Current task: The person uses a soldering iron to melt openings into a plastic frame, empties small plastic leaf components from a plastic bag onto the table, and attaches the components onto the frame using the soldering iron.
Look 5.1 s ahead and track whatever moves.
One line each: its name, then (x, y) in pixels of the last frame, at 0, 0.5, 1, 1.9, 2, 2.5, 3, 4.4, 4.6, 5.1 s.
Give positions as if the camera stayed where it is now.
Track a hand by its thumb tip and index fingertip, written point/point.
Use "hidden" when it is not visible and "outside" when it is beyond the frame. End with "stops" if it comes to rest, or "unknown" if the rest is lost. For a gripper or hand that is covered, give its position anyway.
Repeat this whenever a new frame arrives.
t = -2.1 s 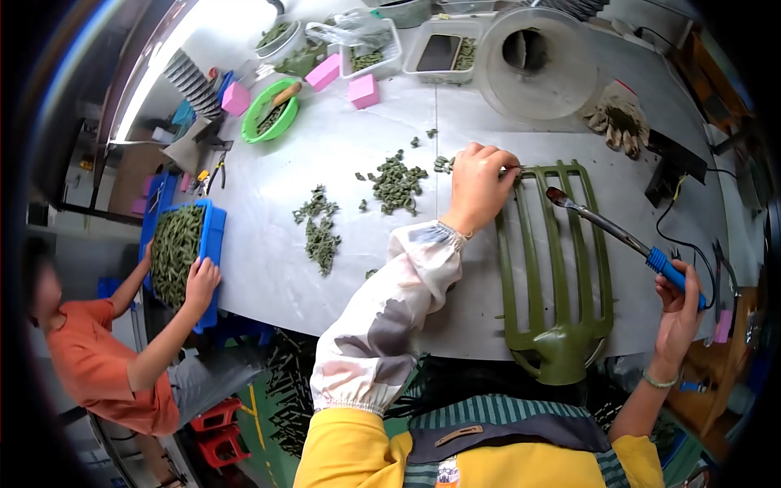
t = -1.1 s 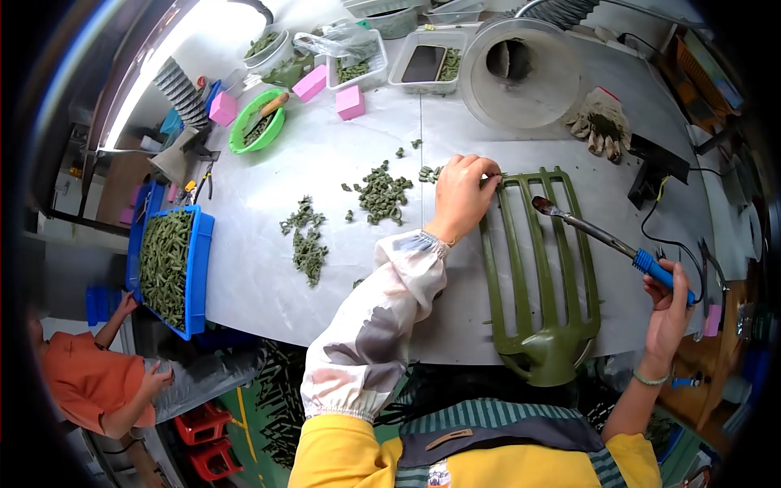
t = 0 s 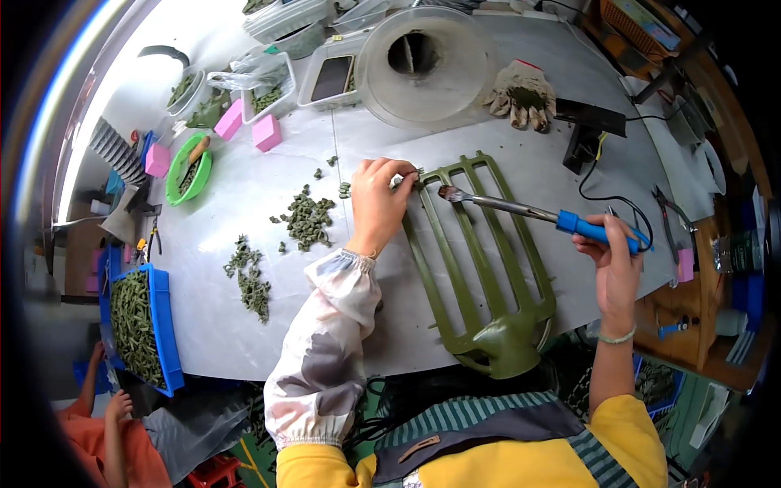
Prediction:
blue-handled soldering iron: (545, 216) (516, 199) (517, 198) (525, 221) (523, 221) (536, 222) (560, 213) (573, 208) (566, 213) (562, 214)
small green plastic leaf: hidden hidden hidden hidden (239, 238) (250, 228) (434, 180) hidden hidden hidden
left hand: (411, 176)/(410, 170) (414, 177)/(413, 172) (415, 178)/(414, 173) (243, 241)/(235, 234) (245, 238)/(237, 231) (244, 226)/(248, 219) (425, 186)/(426, 177) (365, 172)/(362, 159) (262, 233)/(250, 236) (253, 244)/(246, 244)
right hand: (613, 218)/(592, 219) (576, 194)/(557, 197) (574, 191)/(554, 195) (604, 208)/(586, 212) (604, 208)/(586, 212) (614, 215)/(596, 217) (629, 214)/(610, 213) (642, 206)/(627, 207) (639, 209)/(623, 211) (638, 212)/(622, 213)

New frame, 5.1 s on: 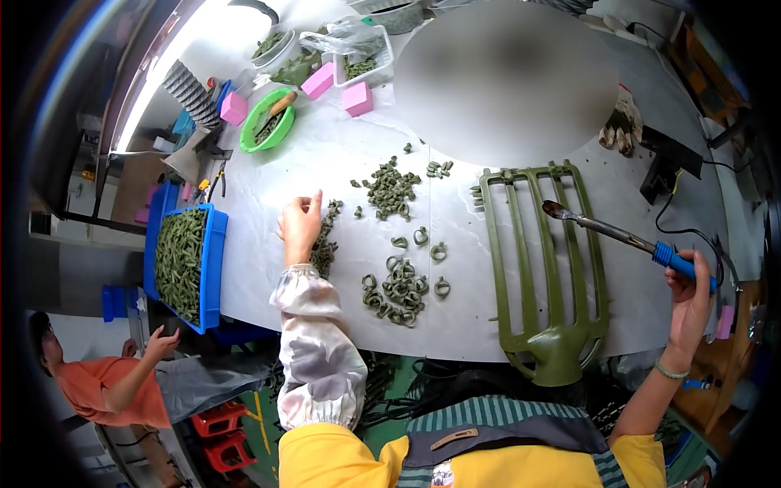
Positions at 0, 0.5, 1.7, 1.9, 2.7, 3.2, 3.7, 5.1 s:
blue-handled soldering iron: (635, 240) (639, 238) (636, 225) (631, 234) (623, 245) (623, 245) (613, 229) (607, 241)
small green plastic leaf: hidden (457, 179) (542, 172) hidden hidden hidden hidden hidden
small green plastic leaf: hidden hidden hidden hidden hidden (356, 204) (514, 182) hidden
left hand: (328, 203)/(320, 202) (447, 181)/(447, 171) (535, 177)/(539, 165) (470, 166)/(469, 149) (326, 223)/(322, 219) (349, 201)/(350, 195) (504, 188)/(509, 177) (316, 214)/(309, 201)
right hand: (701, 256)/(687, 253) (698, 251)/(681, 249) (692, 236)/(675, 233) (695, 243)/(679, 241) (692, 253)/(675, 251) (690, 254)/(673, 252) (672, 234)/(653, 233) (682, 244)/(664, 244)

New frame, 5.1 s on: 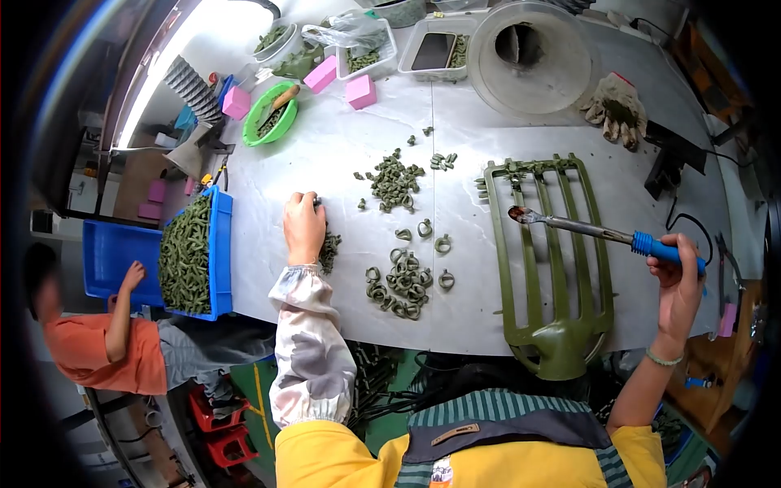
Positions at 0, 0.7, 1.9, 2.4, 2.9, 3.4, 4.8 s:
blue-handled soldering iron: (611, 234) (646, 242) (661, 230) (646, 243) (642, 242) (642, 244) (635, 220)
small green plastic leaf: hidden (363, 174) (576, 174) hidden hidden hidden hidden
small green plastic leaf: hidden hidden hidden hidden hidden (373, 219) (550, 181)
left hand: (319, 206)/(313, 194) (359, 181)/(360, 164) (571, 176)/(573, 167) (341, 217)/(337, 211) (342, 230)/(338, 225) (375, 227)/(363, 215) (545, 181)/(547, 169)
right hand: (686, 239)/(669, 239) (707, 253)/(690, 251) (711, 243)/(698, 238) (709, 254)/(694, 253) (708, 253)/(694, 251) (710, 254)/(694, 252) (683, 227)/(666, 227)

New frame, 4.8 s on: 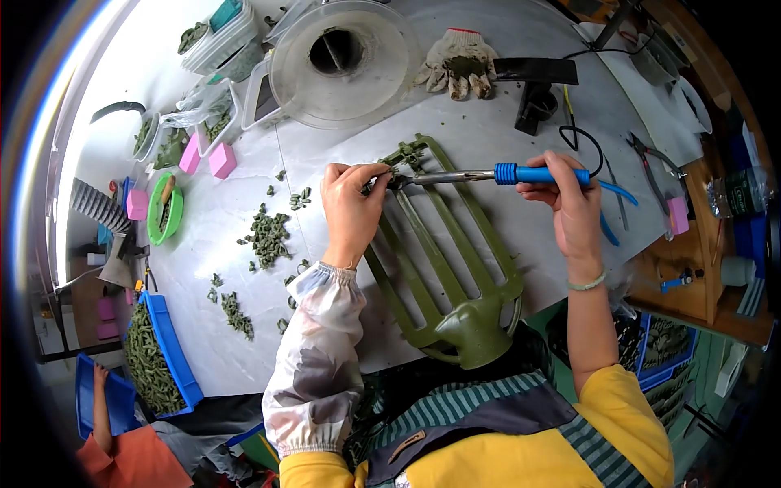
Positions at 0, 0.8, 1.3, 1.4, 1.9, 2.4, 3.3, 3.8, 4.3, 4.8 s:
blue-handled soldering iron: (491, 174) (507, 200) (497, 205) (496, 205) (496, 211) (481, 203) (484, 204) (481, 215) (480, 218) (490, 218)
small green plastic leaf: hidden hidden hidden hidden (255, 270) (348, 211) hidden hidden hidden hidden
left hand: (386, 178)/(384, 166) (275, 280)/(274, 269) (258, 275)/(251, 269) (261, 266)/(250, 261) (261, 274)/(257, 264) (339, 219)/(339, 208) (345, 202)/(341, 188) (289, 258)/(280, 252) (269, 262)/(264, 253) (277, 222)/(271, 205)
right hand: (555, 154)/(536, 162) (593, 171)/(575, 178) (590, 176)/(570, 183) (589, 176)/(570, 183) (588, 182)/(566, 189) (559, 178)/(540, 183) (567, 172)/(547, 178) (569, 180)/(550, 189) (572, 182)/(552, 193) (586, 184)/(564, 196)

